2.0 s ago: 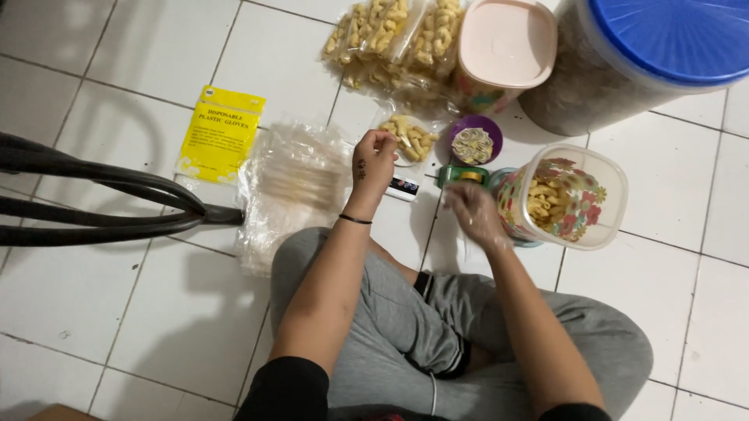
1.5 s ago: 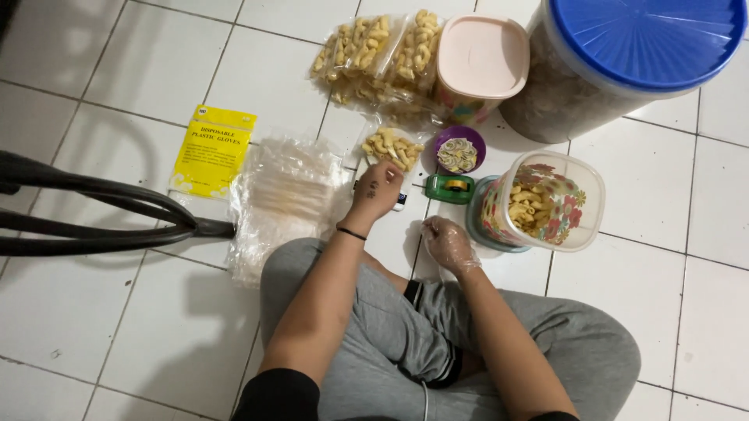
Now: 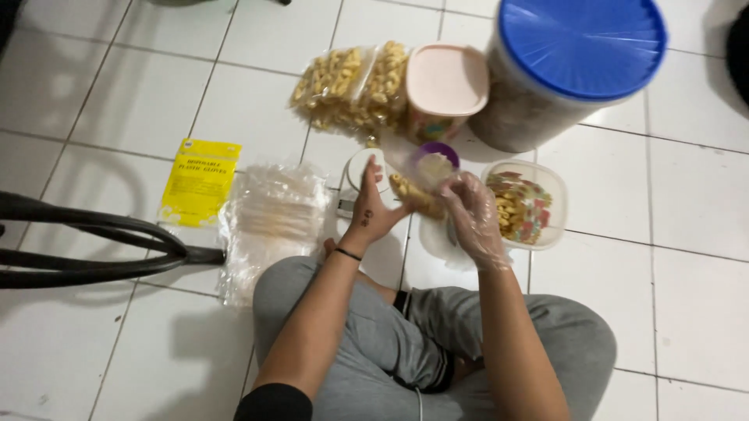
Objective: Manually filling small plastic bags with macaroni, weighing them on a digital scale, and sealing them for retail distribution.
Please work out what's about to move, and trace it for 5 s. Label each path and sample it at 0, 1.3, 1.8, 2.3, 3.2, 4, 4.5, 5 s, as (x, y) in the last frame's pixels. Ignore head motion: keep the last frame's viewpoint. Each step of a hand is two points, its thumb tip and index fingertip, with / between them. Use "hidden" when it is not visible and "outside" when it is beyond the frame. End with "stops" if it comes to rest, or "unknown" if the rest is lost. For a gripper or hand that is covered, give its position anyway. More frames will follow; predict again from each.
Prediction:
clear plastic bag of macaroni: (418, 189) (513, 247) (509, 249) (499, 260) (500, 267) (450, 248) (388, 201) (371, 167)
left hand: (417, 204)/(372, 156) (499, 229)/(489, 230) (494, 227)/(490, 230) (498, 236)/(488, 233) (489, 230)/(500, 219) (440, 225)/(446, 231) (340, 172)/(341, 174) (341, 168)/(345, 168)
right hand: (441, 191)/(440, 189) (533, 253)/(532, 250) (532, 260)/(533, 253) (530, 255)/(523, 259) (547, 250)/(541, 248) (476, 251)/(480, 244) (409, 187)/(402, 196) (414, 169)/(430, 157)

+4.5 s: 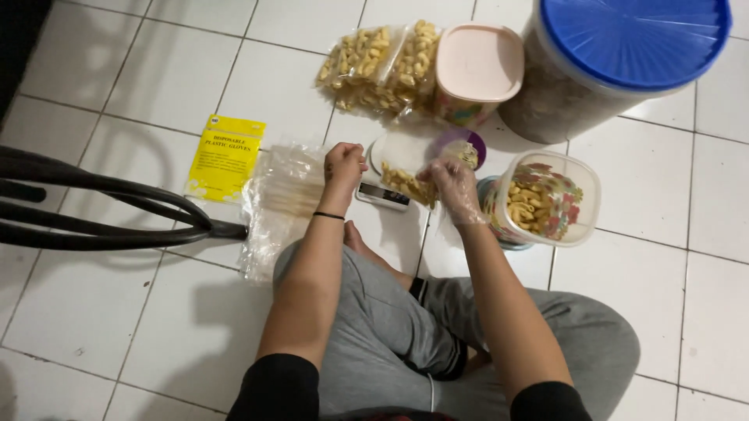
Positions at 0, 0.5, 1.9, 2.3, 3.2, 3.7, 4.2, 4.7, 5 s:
clear plastic bag of macaroni: (408, 178) (392, 143) (397, 154) (455, 191) (533, 218) (530, 223) (524, 224) (526, 226) (482, 235)
left hand: (360, 148)/(361, 150) (362, 143)/(366, 143) (387, 144)/(382, 145) (442, 184)/(422, 146) (526, 215)/(514, 208) (520, 224)/(515, 209) (521, 215)/(510, 201) (513, 202)/(513, 205) (471, 211)/(478, 209)
right hand: (430, 164)/(423, 173) (437, 146)/(454, 135) (427, 134)/(427, 136) (495, 170)/(492, 174) (549, 237)/(556, 231) (556, 232)/(559, 227) (557, 232)/(555, 228) (577, 229)/(565, 226) (518, 236)/(534, 235)

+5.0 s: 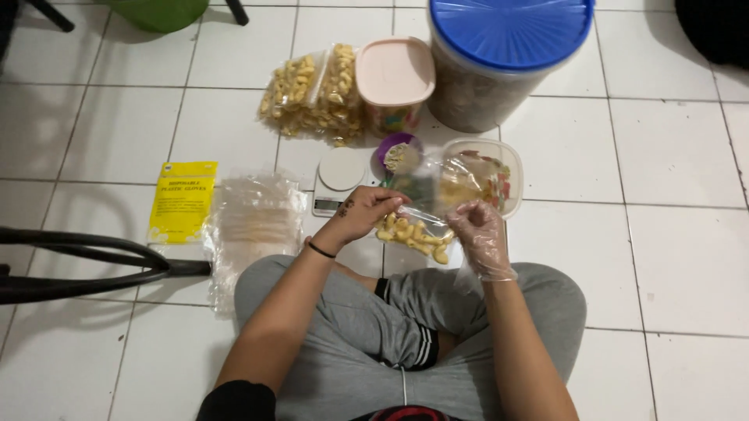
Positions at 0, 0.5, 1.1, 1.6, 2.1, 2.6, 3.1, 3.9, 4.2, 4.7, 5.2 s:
clear plastic bag of macaroni: (420, 223) (378, 213) (343, 165) (336, 167) (336, 167) (336, 167) (336, 167) (332, 175) (328, 187) (350, 241) (359, 222)
left hand: (399, 202)/(407, 200) (359, 198)/(363, 197) (311, 165)/(310, 163) (317, 171)/(322, 171) (316, 181)/(317, 178) (363, 221)/(357, 220) (366, 220)/(361, 215) (352, 188)/(356, 205) (359, 182)/(354, 198) (362, 209)/(361, 222) (353, 192)/(356, 204)
right hand: (446, 216)/(459, 213) (389, 196)/(397, 189) (353, 152)/(366, 144) (383, 251)/(383, 245) (379, 245)/(378, 240) (380, 250)/(378, 242) (368, 185)/(367, 168) (363, 145)/(366, 149) (361, 195)/(367, 196) (397, 226)/(398, 224) (408, 216)/(410, 206)

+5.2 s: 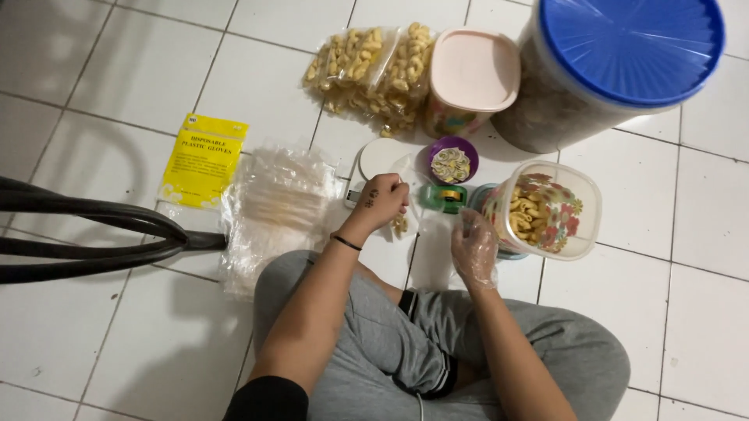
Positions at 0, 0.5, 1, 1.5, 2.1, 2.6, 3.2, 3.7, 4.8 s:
clear plastic bag of macaroni: (400, 220) (416, 179) (410, 177) (405, 177) (406, 178) (404, 178) (407, 174) (416, 180) (414, 197)
left hand: (407, 191)/(406, 204) (408, 188)/(407, 202) (408, 189)/(405, 204) (408, 188)/(404, 203) (407, 187)/(403, 204) (405, 189)/(401, 205) (405, 186)/(401, 201) (405, 189)/(404, 202) (413, 170)/(416, 183)
right hand: (456, 227)/(461, 216) (455, 171)/(455, 171) (449, 172)/(450, 168) (445, 165)/(452, 170) (460, 153)/(463, 156) (450, 182)/(450, 174) (452, 163)/(449, 164) (437, 195)/(444, 189) (419, 207)/(426, 203)

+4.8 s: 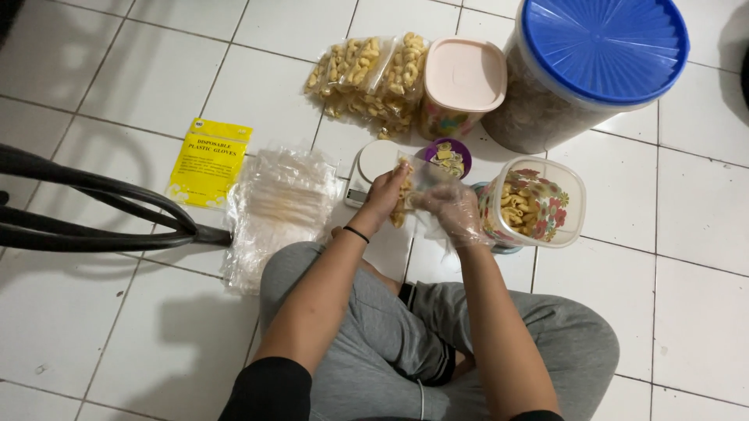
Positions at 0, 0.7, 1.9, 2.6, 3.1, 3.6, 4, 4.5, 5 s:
clear plastic bag of macaroni: (411, 193) (409, 191) (404, 176) (441, 191) (437, 190) (446, 222) (447, 229) (447, 238) (449, 241)
small round paper label: hidden hidden hidden (436, 205) (430, 203) (446, 233) (443, 241) (443, 254) (442, 258)
left hand: (410, 164)/(413, 179) (404, 158)/(402, 186) (375, 151)/(390, 162) (425, 184)/(429, 185) (417, 183)/(422, 186) (433, 209)/(437, 214) (432, 210)/(438, 214) (429, 204)/(436, 216) (440, 202)/(433, 220)
right hand: (416, 198)/(423, 195) (420, 194)/(421, 197) (434, 194)/(431, 193) (495, 206)/(510, 195) (488, 211)/(508, 204) (462, 226)/(466, 223) (487, 219)/(487, 220) (471, 235)/(476, 234) (483, 233)/(487, 233)

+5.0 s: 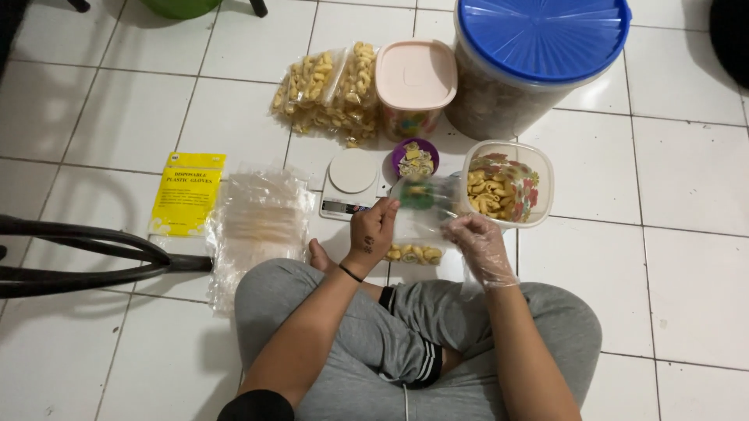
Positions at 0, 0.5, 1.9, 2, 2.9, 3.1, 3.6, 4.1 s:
left hand: (395, 200)/(394, 218) (396, 199)/(395, 220) (401, 209)/(402, 204) (400, 215)/(401, 207) (402, 209)/(404, 200) (400, 207)/(401, 199) (390, 206)/(400, 203) (396, 218)/(401, 208)
right hand: (450, 225)/(455, 224) (454, 221)/(457, 222) (449, 221)/(448, 224) (442, 227)/(446, 224) (449, 217)/(450, 220) (440, 223)/(445, 218) (459, 222)/(455, 212) (448, 225)/(452, 209)

